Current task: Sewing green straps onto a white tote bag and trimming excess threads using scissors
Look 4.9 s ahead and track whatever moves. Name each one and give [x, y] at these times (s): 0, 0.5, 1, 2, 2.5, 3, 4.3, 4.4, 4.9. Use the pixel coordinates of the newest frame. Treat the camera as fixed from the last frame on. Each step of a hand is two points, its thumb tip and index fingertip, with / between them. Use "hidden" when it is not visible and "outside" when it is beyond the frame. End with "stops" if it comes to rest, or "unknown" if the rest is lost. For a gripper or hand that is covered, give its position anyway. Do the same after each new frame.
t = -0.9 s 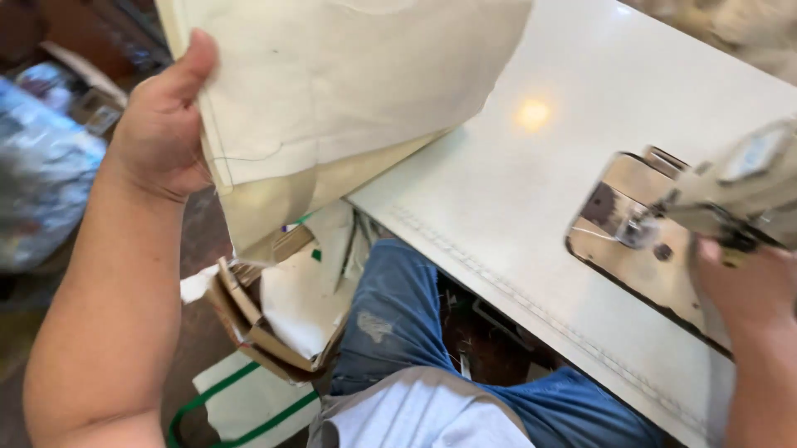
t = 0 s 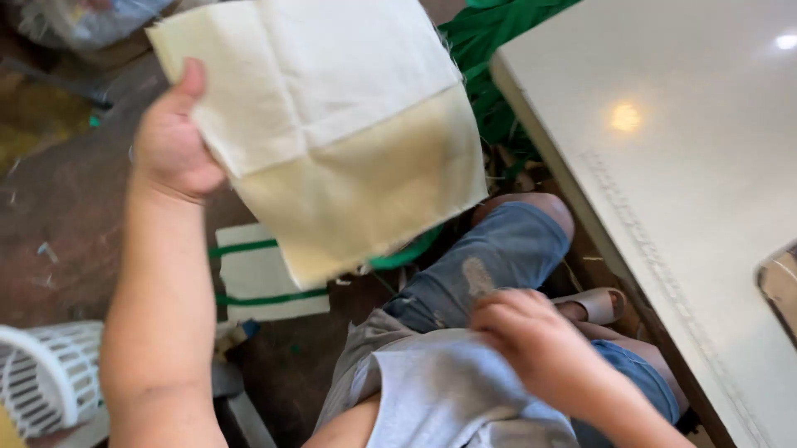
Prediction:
white tote bag with green straps: [330, 137] [258, 168] [224, 183] [271, 169] [271, 169] [271, 169] hidden hidden hidden
white tote bag with green straps: [270, 274] [270, 274] [270, 274] [271, 265] [222, 170] hidden [745, 335] [706, 292] [677, 240]

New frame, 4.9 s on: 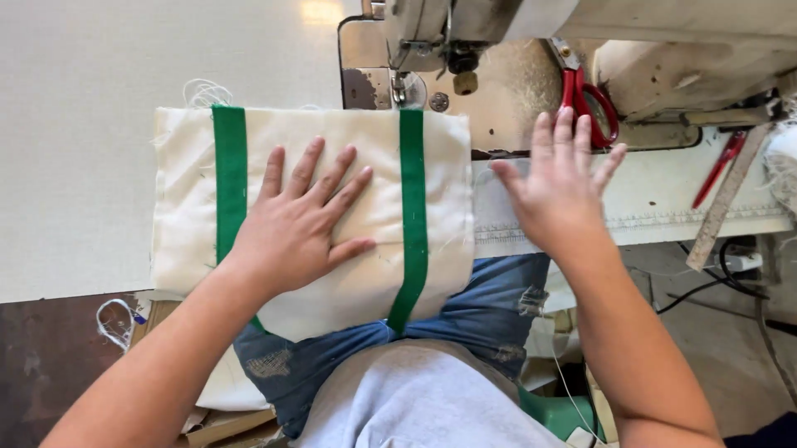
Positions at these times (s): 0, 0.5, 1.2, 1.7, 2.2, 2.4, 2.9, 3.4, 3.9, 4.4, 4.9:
white tote bag with green straps: [318, 218] [313, 223] [311, 205] [313, 195] [312, 190] [313, 187] [311, 188] [310, 190] [309, 188] [309, 187] [304, 172]
left hand: [378, 243]/[371, 163] [418, 235]/[410, 166] [417, 216]/[411, 150] [406, 177]/[370, 96] [402, 165]/[372, 89] [408, 172]/[392, 104] [406, 175]/[396, 108] [409, 185]/[402, 114] [408, 183]/[402, 107] [396, 189]/[390, 134] [394, 164]/[389, 110]
right hand: [479, 164]/[525, 117] [431, 196]/[429, 142] [440, 158]/[435, 116] [408, 159]/[406, 96] [406, 146]/[404, 85] [414, 151]/[413, 83] unknown

